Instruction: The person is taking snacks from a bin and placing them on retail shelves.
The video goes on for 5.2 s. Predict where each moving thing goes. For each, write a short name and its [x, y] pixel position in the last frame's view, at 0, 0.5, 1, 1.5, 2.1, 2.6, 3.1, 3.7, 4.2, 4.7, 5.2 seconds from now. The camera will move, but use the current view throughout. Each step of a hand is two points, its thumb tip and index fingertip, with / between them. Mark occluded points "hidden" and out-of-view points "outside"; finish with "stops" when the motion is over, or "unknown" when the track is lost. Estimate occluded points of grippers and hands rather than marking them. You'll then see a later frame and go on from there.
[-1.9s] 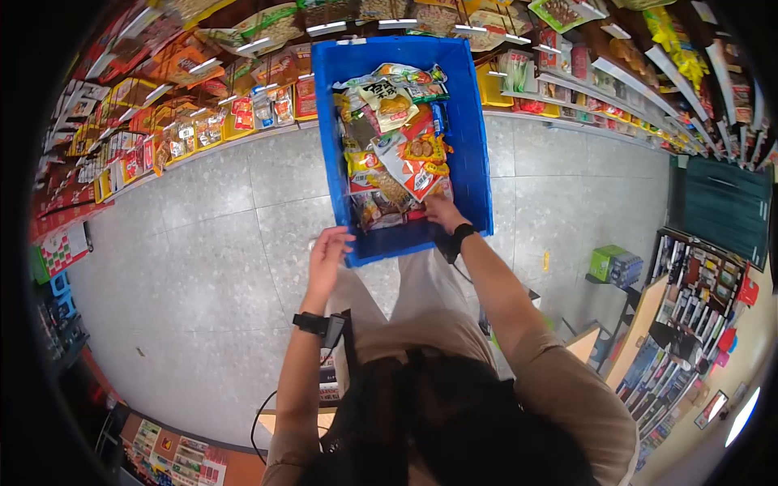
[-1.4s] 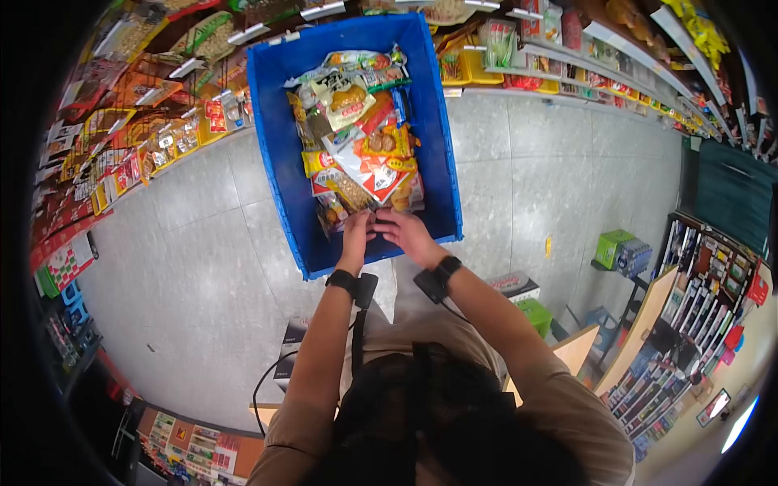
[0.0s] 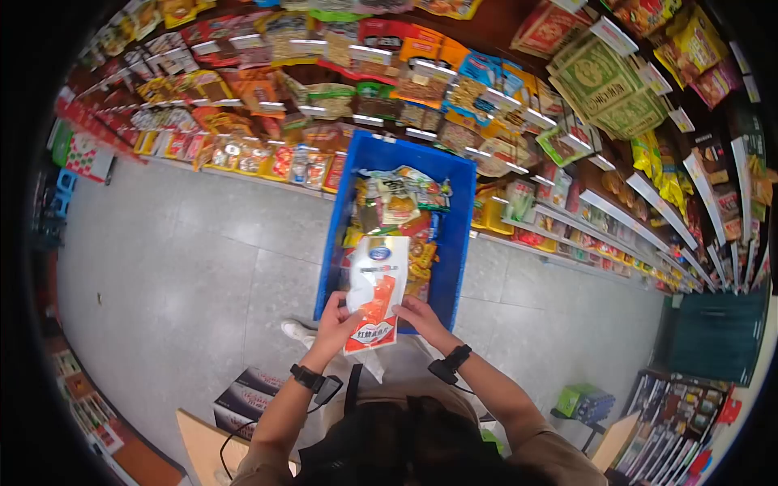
white and orange snack pouch: [376, 293] [222, 316] [129, 334] [99, 289] [77, 193] [74, 170] [81, 145] [117, 100] [121, 90] [147, 60] [147, 60]
left hand: [363, 311]/[362, 310] [228, 339]/[231, 324] [133, 356]/[134, 349] [102, 305]/[105, 300] [74, 205]/[78, 202] [69, 177]/[74, 174] [77, 154]/[81, 151] [113, 103]/[118, 101] [117, 96]/[123, 96] [129, 92]/[130, 92] [116, 294]/[117, 299]
right hand: [397, 308]/[394, 298] [243, 344]/[238, 324] [133, 355]/[133, 340] [95, 299]/[100, 291] [75, 192]/[80, 191] [70, 164]/[74, 165] [79, 125]/[82, 125] [119, 81]/[123, 80] [120, 74]/[126, 72] [136, 80]/[141, 75] [200, 198]/[202, 204]

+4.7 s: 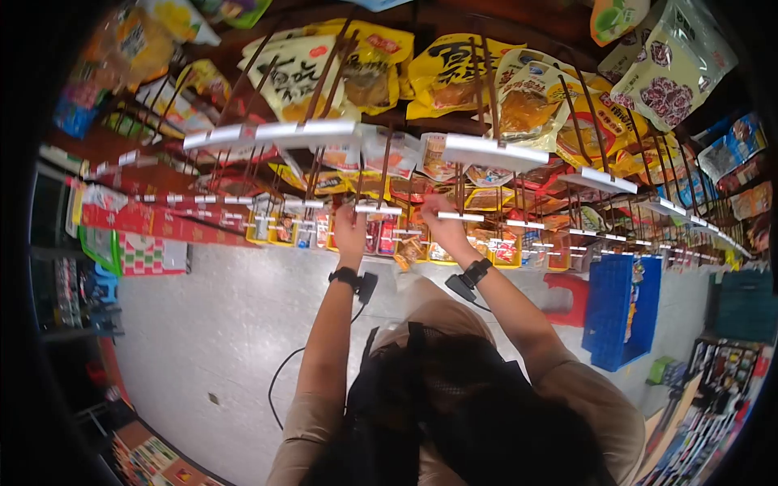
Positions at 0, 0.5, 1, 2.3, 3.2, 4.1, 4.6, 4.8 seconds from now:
long yellow snack pack with blue band: hidden hidden hidden [633, 331] [634, 320] [651, 401] [698, 376] [708, 350]
left hand: [363, 213]/[350, 207] [369, 439]/[368, 443] [437, 401]/[438, 397] [544, 423]/[543, 423] [628, 320]/[626, 320] [649, 407]/[648, 400] [703, 374]/[697, 374] [714, 349]/[710, 346]
right hand: [426, 210]/[428, 199] [520, 326]/[522, 330] [526, 318]/[523, 317] [629, 364]/[627, 362] [642, 322]/[636, 324] [679, 360]/[676, 362] [703, 369]/[701, 366] [713, 347]/[711, 343]

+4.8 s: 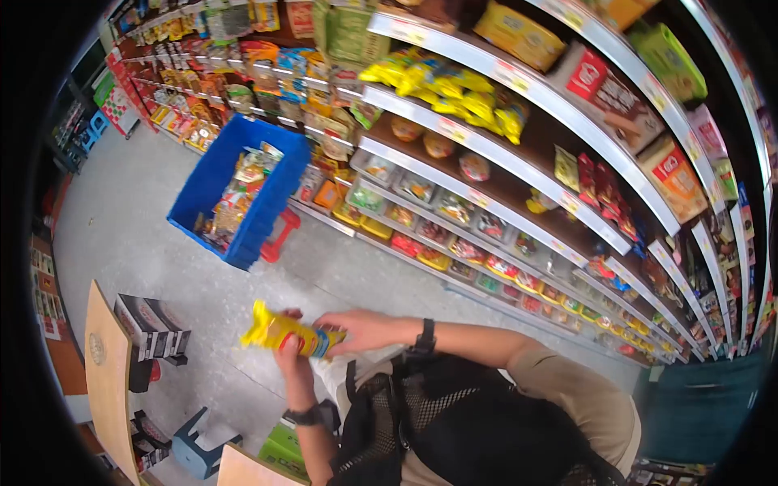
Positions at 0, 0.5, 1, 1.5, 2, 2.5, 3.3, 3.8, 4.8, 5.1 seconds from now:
long yellow snack pack with blue band: [292, 333] [528, 175] [523, 136] [523, 136] [523, 136] hidden hidden hidden hidden hidden
cream snack pouch with black calligraphy: [252, 166] [252, 166] [252, 166] [252, 166] [252, 166] [252, 166] [228, 172] [137, 253] [99, 159] [100, 132]
left hand: [294, 338]/[283, 312] [541, 212]/[531, 192] [380, 297]/[375, 294] [310, 443]/[308, 446] [234, 304]/[241, 304] [219, 198]/[225, 202] [209, 174]/[221, 174] [117, 255]/[131, 241] [74, 166]/[77, 163] [74, 138]/[76, 136]
right hand: [334, 356]/[319, 328] [546, 214]/[550, 198] [538, 206]/[540, 200] [454, 328]/[458, 328] [272, 261]/[274, 263] [239, 176]/[240, 176] [222, 158]/[226, 163] [117, 256]/[128, 258] [83, 155]/[85, 151] [87, 130]/[90, 125]

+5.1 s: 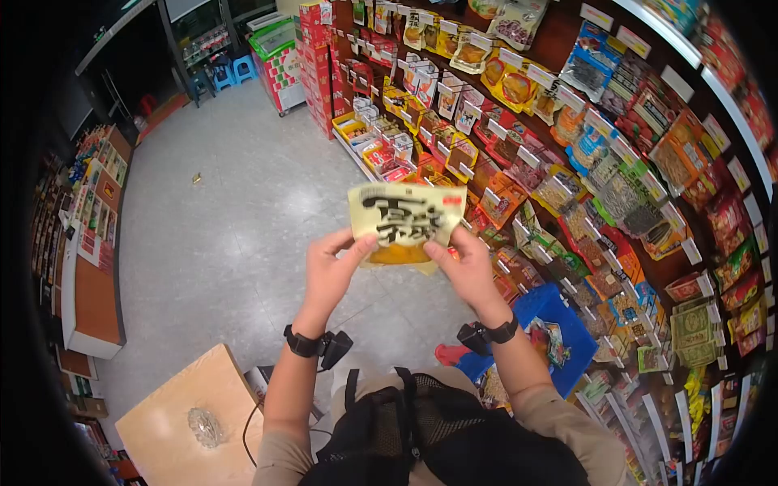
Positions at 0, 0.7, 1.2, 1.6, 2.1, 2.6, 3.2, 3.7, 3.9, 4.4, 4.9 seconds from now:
cream snack pouch with black calligraphy: [405, 225] [355, 124] [350, 103] [367, 69] [404, 45] [398, 47] [421, 37] [421, 37] hidden hidden hidden
left hand: [373, 238]/[375, 230] [317, 95]/[323, 96] [322, 68]/[324, 59] [350, 33]/[357, 31] [390, 10]/[394, 12] [392, 10]/[395, 12] [386, 34]/[387, 30] [270, 200]/[271, 205] [257, 247]/[260, 254] [301, 240]/[304, 245] [444, 294]/[444, 299]
right hand: [428, 249]/[430, 233] [348, 99]/[349, 98] [346, 73]/[351, 67] [370, 46]/[378, 42] [400, 25]/[404, 26] [400, 25]/[403, 25] [402, 39]/[409, 36] [385, 234]/[387, 239] [394, 293]/[393, 298] [431, 275]/[431, 276] [505, 394]/[504, 397]

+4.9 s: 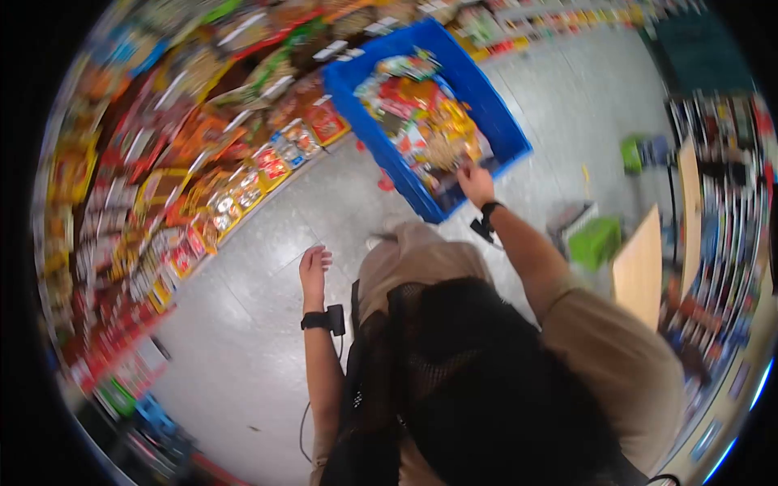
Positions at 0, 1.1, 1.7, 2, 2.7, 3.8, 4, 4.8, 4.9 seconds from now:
yellow-edged clear bag of peanuts: [440, 152] [450, 144] [499, 138] [557, 174] [551, 180] [349, 353] [326, 351] [226, 123] [214, 114]
left hand: [317, 251]/[324, 247] [435, 148]/[442, 155] [519, 159]/[510, 155] [579, 199]/[572, 197] [559, 205]/[547, 189] [344, 391]/[358, 378] [313, 385]/[326, 376] [191, 129]/[195, 131] [182, 125]/[187, 123]
right hand: [459, 170]/[462, 169] [463, 143]/[460, 147] [534, 137]/[530, 137] [588, 160]/[577, 160] [568, 150]/[559, 156] [356, 341]/[365, 339] [327, 309]/[324, 310] [221, 88]/[223, 90] [213, 82]/[217, 85]

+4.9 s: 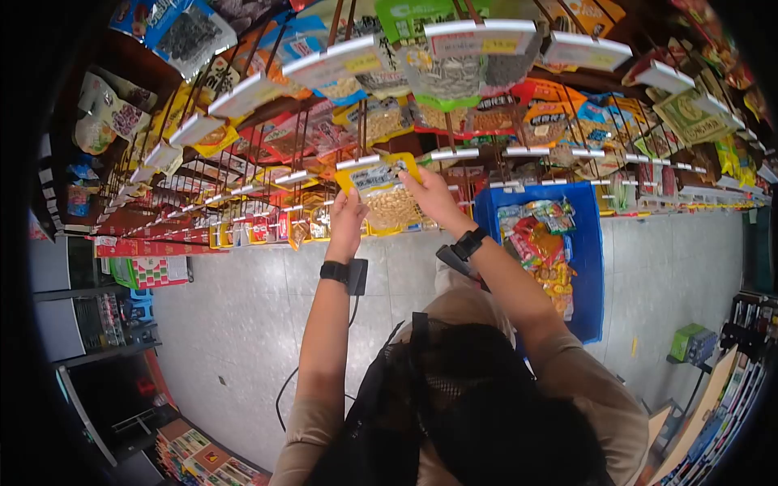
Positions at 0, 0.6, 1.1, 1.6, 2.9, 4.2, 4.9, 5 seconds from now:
yellow-edged clear bag of peanuts: [385, 194] [373, 178] [369, 123] [369, 123] hidden hidden hidden hidden
yellow-orange pack of braised eggs: [556, 275] [556, 275] [556, 275] [556, 275] [556, 275] [614, 367] [696, 347] [708, 339]
left hand: [353, 190]/[358, 190] [345, 170]/[350, 167] [345, 155]/[341, 150] [365, 400]/[369, 401] [554, 305]/[554, 306] [625, 389]/[618, 383] [715, 359]/[702, 363] [727, 349]/[715, 356]
right hand: [403, 176]/[403, 175] [394, 159]/[394, 159] [413, 131]/[421, 114] [487, 297]/[487, 293] [570, 293]/[573, 287] [642, 381]/[632, 373] [719, 348]/[715, 348] [730, 340]/[726, 339]

